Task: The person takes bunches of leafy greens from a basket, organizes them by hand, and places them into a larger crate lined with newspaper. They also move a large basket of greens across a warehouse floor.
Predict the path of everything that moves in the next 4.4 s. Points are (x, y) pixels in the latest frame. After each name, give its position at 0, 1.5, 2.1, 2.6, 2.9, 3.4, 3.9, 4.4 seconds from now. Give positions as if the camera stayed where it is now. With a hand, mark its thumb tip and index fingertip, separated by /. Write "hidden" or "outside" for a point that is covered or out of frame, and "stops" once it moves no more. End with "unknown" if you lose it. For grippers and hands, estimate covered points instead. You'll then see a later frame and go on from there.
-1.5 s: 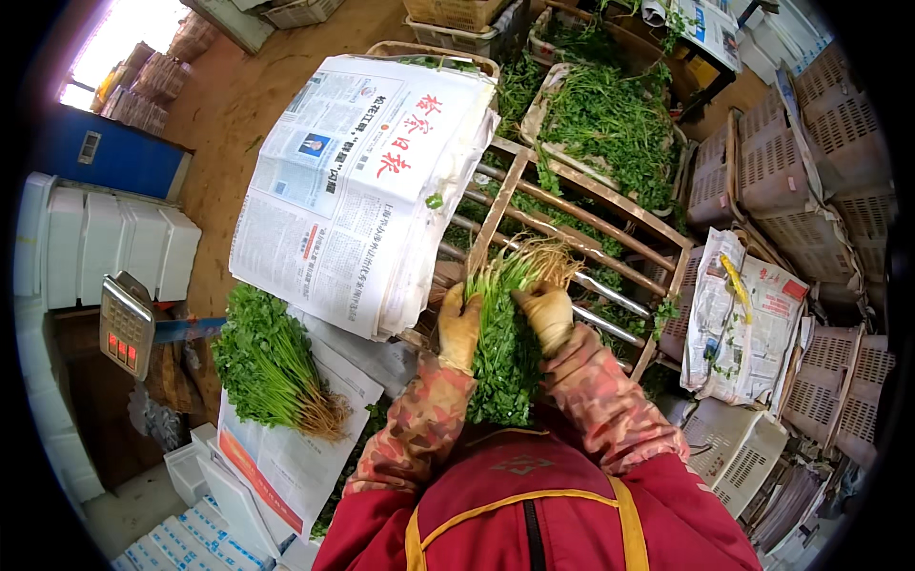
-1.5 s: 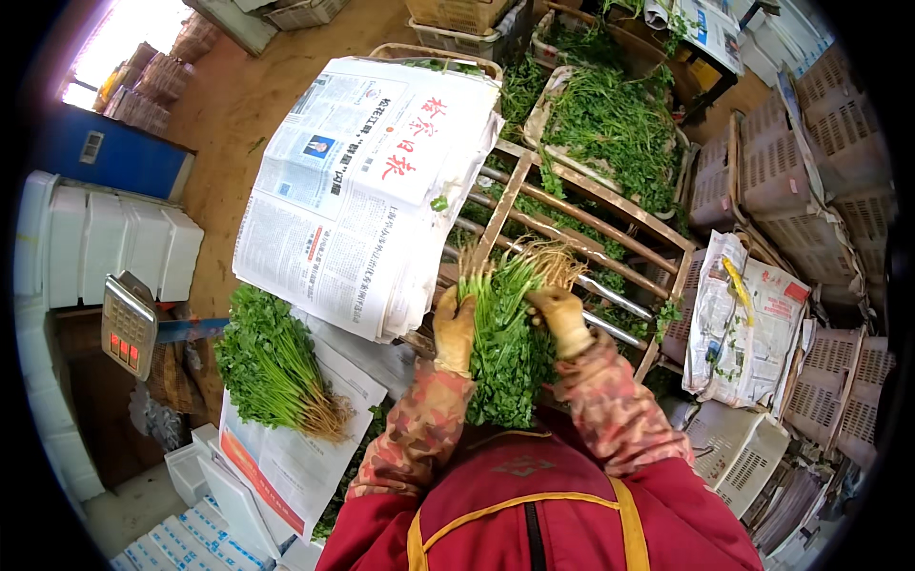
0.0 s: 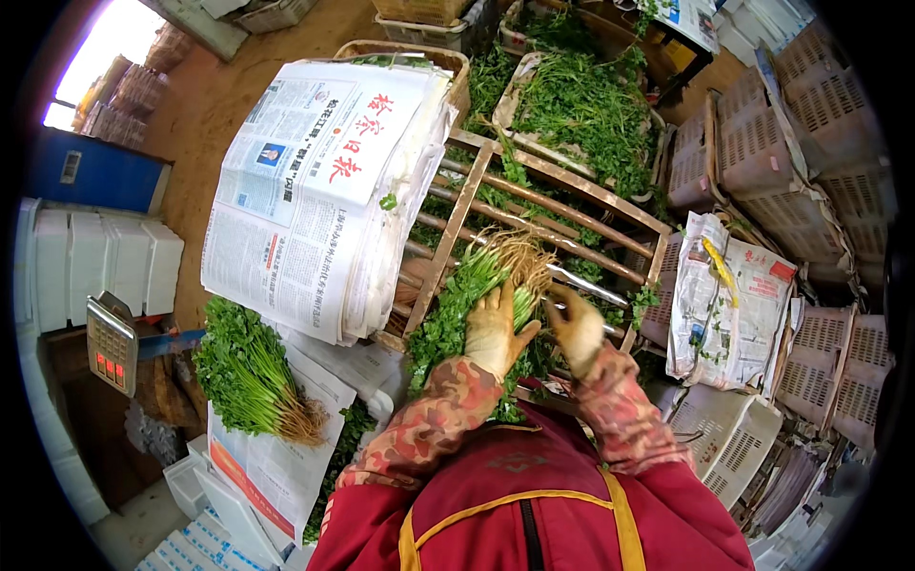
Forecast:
large bunch of leafy greens with roots: (479, 314) (495, 328) (485, 325) (494, 339) (500, 348) (507, 355) (605, 367) (653, 274)
left hand: (526, 317)/(505, 276) (459, 268)/(452, 254) (455, 278)/(457, 271) (464, 296)/(470, 283) (480, 303)/(481, 287) (472, 321)/(481, 293) (493, 270)/(490, 263) (585, 345)/(641, 346)
right hand: (547, 303)/(552, 291) (530, 273)/(535, 264) (490, 261)/(494, 246) (498, 282)/(499, 263) (511, 286)/(513, 275) (518, 291)/(514, 281) (662, 303)/(657, 302) (656, 340)/(670, 323)

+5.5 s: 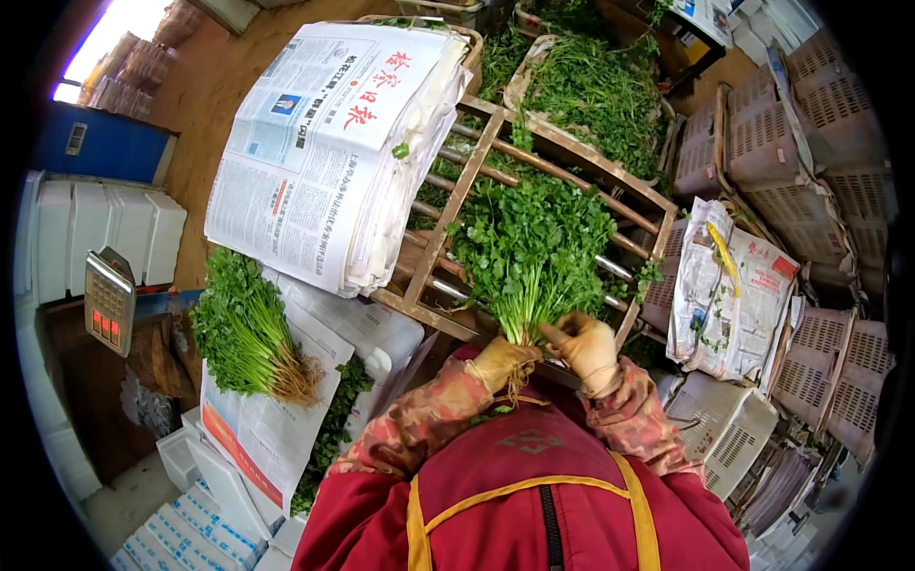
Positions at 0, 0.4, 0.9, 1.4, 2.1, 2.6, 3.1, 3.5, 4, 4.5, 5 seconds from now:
large bunch of leafy greens with roots: (529, 264) (531, 263) (530, 261) (532, 264) (532, 264) (533, 258) (544, 255) (555, 239) (546, 260) (531, 255) (542, 252)
left hand: (536, 351)/(539, 352) (533, 339)/(540, 341) (533, 334)/(538, 343) (539, 339)/(543, 342) (534, 335)/(541, 332) (532, 338)/(535, 343) (525, 350)/(531, 334) (527, 346)/(528, 338) (541, 338)/(535, 348) (527, 311)/(536, 329) (527, 312)/(536, 308)
right hand: (541, 329)/(559, 333) (580, 311)/(577, 308) (683, 206)/(692, 199) (551, 325)/(558, 334) (557, 336)/(554, 336) (704, 199)/(699, 194) (532, 334)/(534, 324) (489, 285)/(493, 267) (713, 120)/(721, 96) (537, 284)/(547, 261) (510, 334)/(515, 333)

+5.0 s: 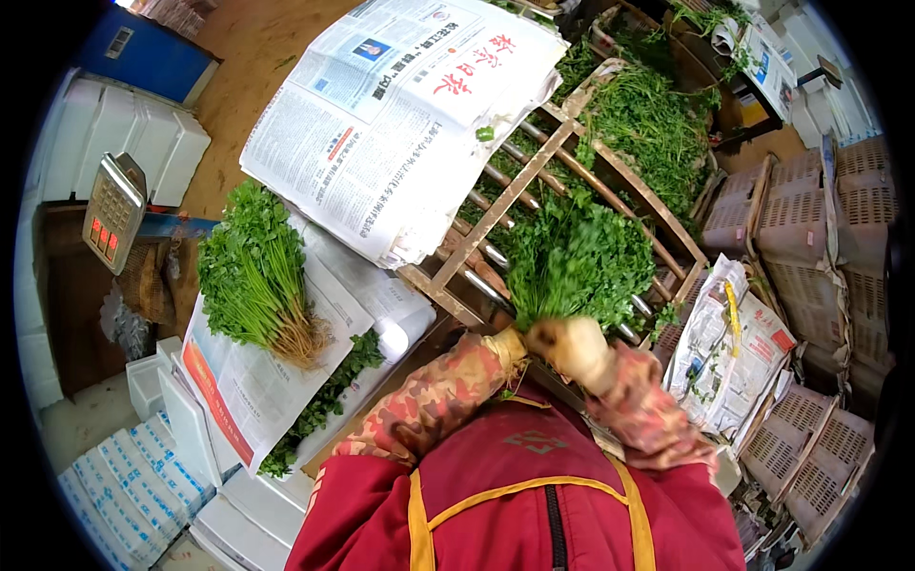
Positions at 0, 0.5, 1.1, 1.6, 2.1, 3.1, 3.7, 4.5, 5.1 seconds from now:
large bunch of leafy greens with roots: (569, 267) (567, 267) (573, 273) (569, 275) (573, 271) (587, 281) (580, 276) (584, 279) (589, 283)
left hand: (540, 321)/(550, 319) (545, 348)/(542, 351) (561, 338)/(553, 351) (554, 344)/(558, 340) (549, 337)/(557, 329) (567, 346)/(561, 347) (564, 348)/(558, 348) (563, 341)/(550, 357) (563, 342)/(550, 348)
right hand: (534, 342)/(538, 341) (556, 323)/(551, 282) (727, 194)/(741, 170) (570, 375)/(569, 366) (563, 365)/(563, 359) (669, 265)/(670, 246) (684, 228)/(698, 197) (738, 174)/(738, 166) (732, 202)/(742, 196)

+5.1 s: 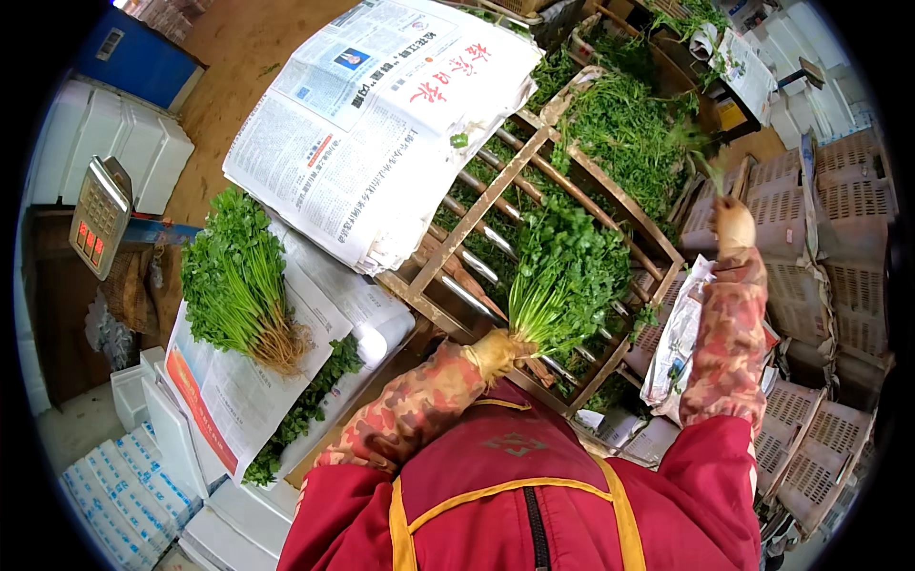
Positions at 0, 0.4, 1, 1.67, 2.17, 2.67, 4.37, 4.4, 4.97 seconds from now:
large bunch of leafy greens with roots: (560, 285) (533, 257) (538, 260) (545, 286) (583, 293) (187, 345) (208, 341) (208, 341) hidden
left hand: (538, 344)/(526, 351) (533, 325)/(530, 344) (534, 332)/(538, 340) (551, 366)/(543, 384) (550, 357)/(559, 353) (208, 360)/(205, 348) (148, 336)/(129, 324) (159, 336)/(138, 322) (507, 460)/(522, 450)
right hand: (701, 198)/(711, 193) (582, 312)/(592, 285) (583, 353)/(586, 337) (537, 348)/(537, 334) (574, 365)/(569, 356) (235, 397)/(235, 382) (362, 416)/(360, 392) (379, 421)/(378, 398) (550, 482)/(553, 473)

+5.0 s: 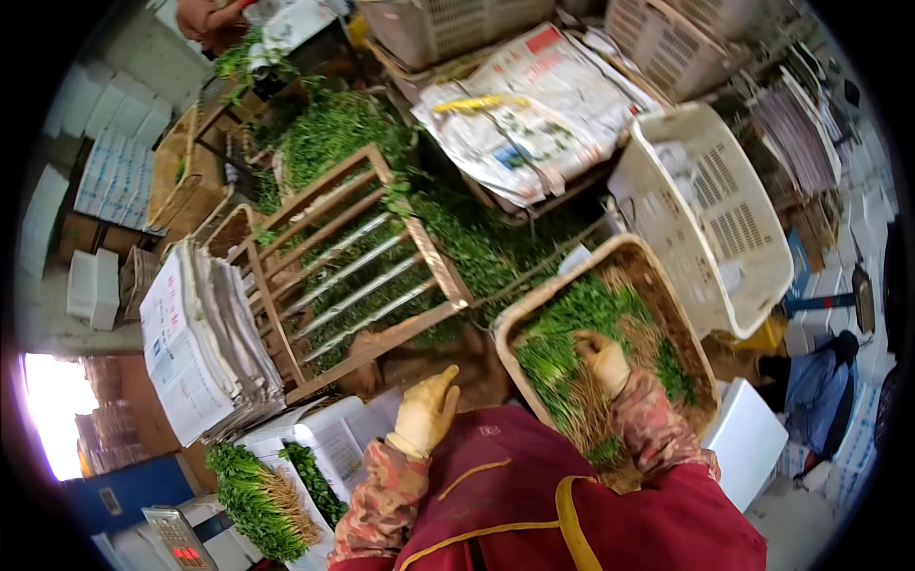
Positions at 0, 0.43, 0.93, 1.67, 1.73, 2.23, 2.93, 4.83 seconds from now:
small bunch of leafy greens with roots: hidden (569, 350) (546, 359) (564, 346) (564, 346) (565, 338) (569, 352) (352, 319)
left hand: (457, 391)/(455, 370) (520, 373)/(523, 358) (538, 387)/(541, 375) (551, 356)/(535, 329) (555, 351)/(533, 321) (549, 358)/(544, 362) (559, 401)/(563, 393) (329, 305)/(331, 279)
right hand: (579, 346)/(575, 338) (590, 384)/(592, 371) (553, 328)/(550, 322) (575, 327)/(564, 323) (575, 328)/(564, 324) (590, 340)/(584, 313) (613, 385)/(604, 385) (320, 256)/(321, 252)

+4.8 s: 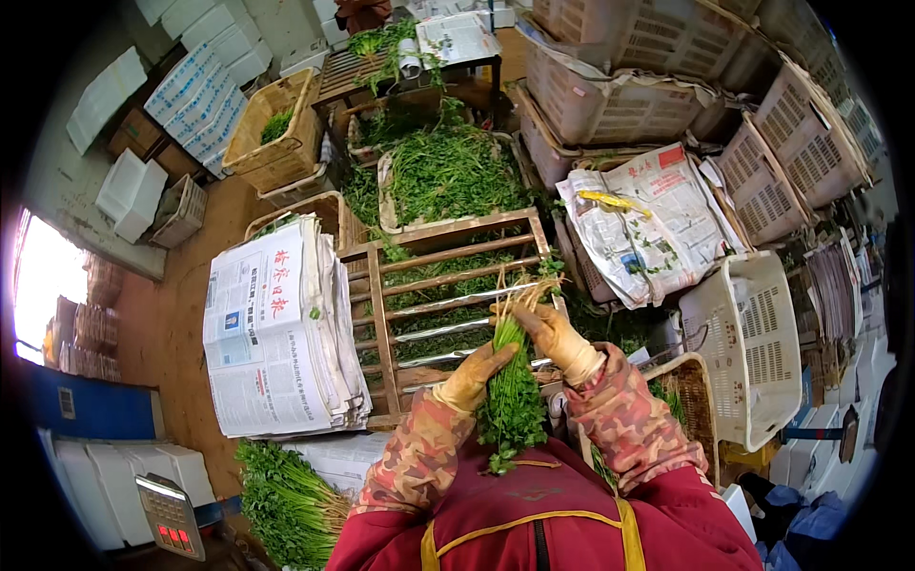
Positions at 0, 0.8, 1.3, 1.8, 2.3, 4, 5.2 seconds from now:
small bunch of leafy greens with roots: (512, 378) (488, 369) (475, 377) (480, 379) (479, 372) (499, 421) (304, 524)
left hand: (519, 367)/(528, 345) (491, 347)/(500, 333) (471, 354)/(488, 334) (483, 362)/(490, 336) (472, 368)/(477, 346) (510, 397)/(502, 382) (320, 527)/(302, 521)
right hand: (518, 319)/(502, 309) (507, 303)/(499, 309) (495, 311)/(493, 290) (522, 271)/(523, 251) (501, 310)/(494, 322) (457, 358)/(447, 362) (350, 543)/(338, 544)

